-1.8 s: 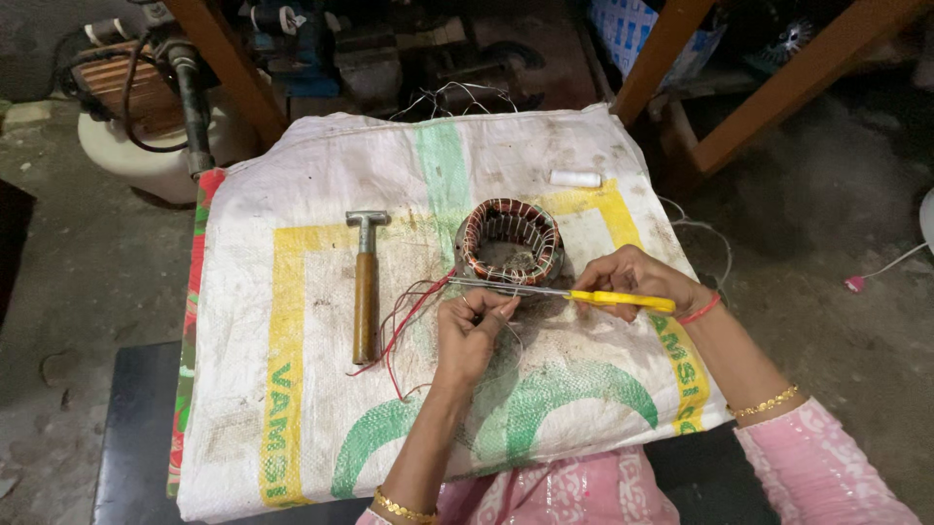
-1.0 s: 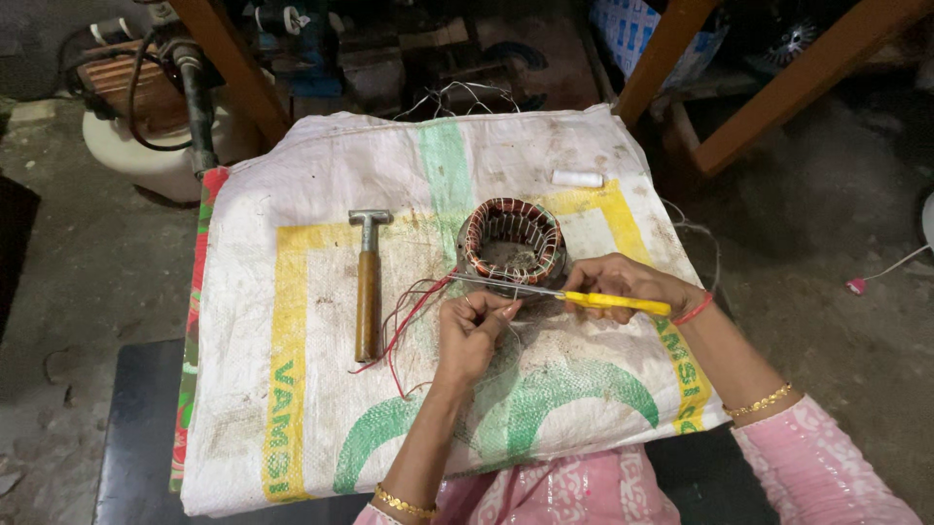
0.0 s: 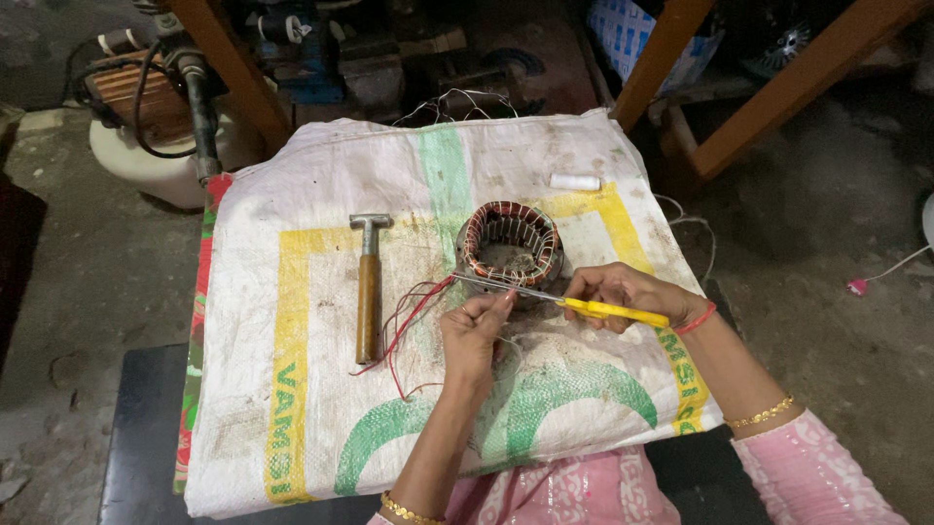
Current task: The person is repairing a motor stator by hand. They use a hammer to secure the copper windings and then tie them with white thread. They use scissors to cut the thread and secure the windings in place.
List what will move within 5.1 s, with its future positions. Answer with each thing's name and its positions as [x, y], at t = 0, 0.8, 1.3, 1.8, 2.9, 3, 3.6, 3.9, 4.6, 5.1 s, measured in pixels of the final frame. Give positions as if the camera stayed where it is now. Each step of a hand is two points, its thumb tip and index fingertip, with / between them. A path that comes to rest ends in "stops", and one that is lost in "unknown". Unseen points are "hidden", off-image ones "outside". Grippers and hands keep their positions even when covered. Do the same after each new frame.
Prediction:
yellow-handled scissors: [568, 302] [567, 303] [569, 305] [574, 307] [573, 264] [577, 271] [578, 282] stops
left hand: [506, 298]/[512, 306] [517, 306]/[505, 295] [533, 312]/[521, 309] [520, 303]/[519, 310] [493, 305]/[496, 306] [494, 306]/[496, 302] [497, 307]/[517, 343] [518, 300]/[515, 302] [513, 305]/[523, 316] [506, 298]/[522, 330]
right hand: [614, 324]/[571, 309] [609, 339]/[568, 313] [614, 342]/[573, 316] [627, 334]/[578, 330] [586, 301]/[590, 263] [589, 302]/[599, 279] [517, 311]/[514, 318] [527, 313]/[532, 316] [540, 302]/[524, 302] [525, 308]/[521, 311]

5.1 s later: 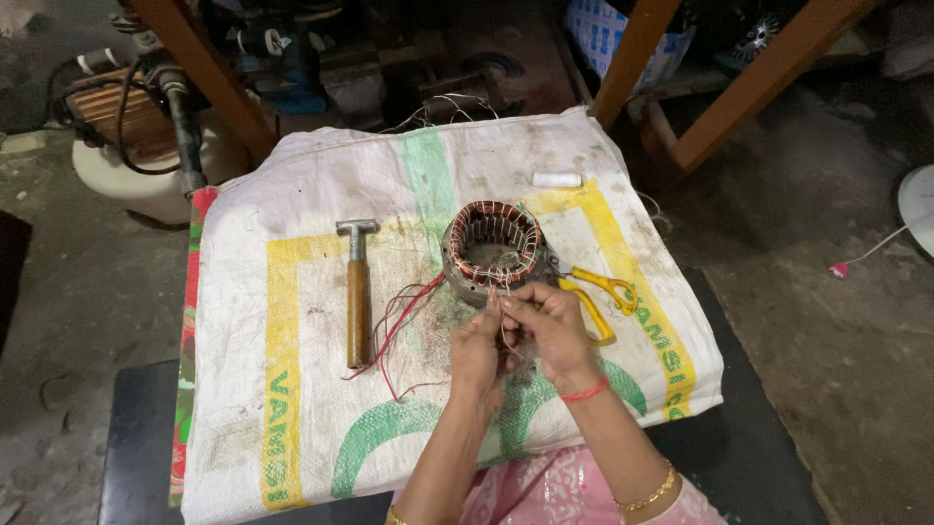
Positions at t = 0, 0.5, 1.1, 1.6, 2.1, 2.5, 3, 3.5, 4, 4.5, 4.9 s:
yellow-handled scissors: [563, 273] [563, 273] [561, 276] [566, 274] [646, 277] [628, 344] [599, 311] [566, 290] [555, 286] stops
left hand: [489, 293]/[507, 324] [510, 293]/[508, 306] [499, 293]/[499, 299] [490, 288]/[503, 303] [484, 288]/[501, 302] [483, 284]/[497, 308] [485, 289]/[500, 310] [490, 293]/[505, 311] [492, 294]/[505, 314] stops
right hand: [508, 302]/[505, 305] [508, 318]/[516, 321] [575, 312]/[586, 277] [599, 310]/[588, 274] [655, 329]/[648, 289] [696, 363]/[631, 344] [648, 337]/[602, 319] [618, 302]/[573, 304] [602, 295]/[565, 300] [599, 307]/[566, 302] [594, 306]/[566, 302]

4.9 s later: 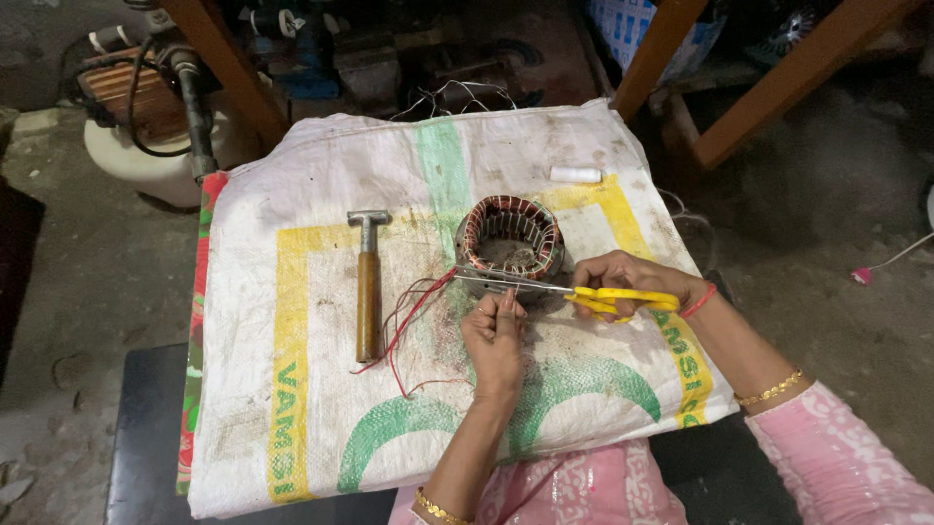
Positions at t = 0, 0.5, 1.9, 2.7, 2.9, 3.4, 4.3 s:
left hand: [510, 294]/[519, 317] [507, 294]/[515, 319] [504, 296]/[512, 312] [513, 302]/[515, 322] [509, 296]/[516, 314] [494, 291]/[506, 308] [493, 284]/[499, 297]

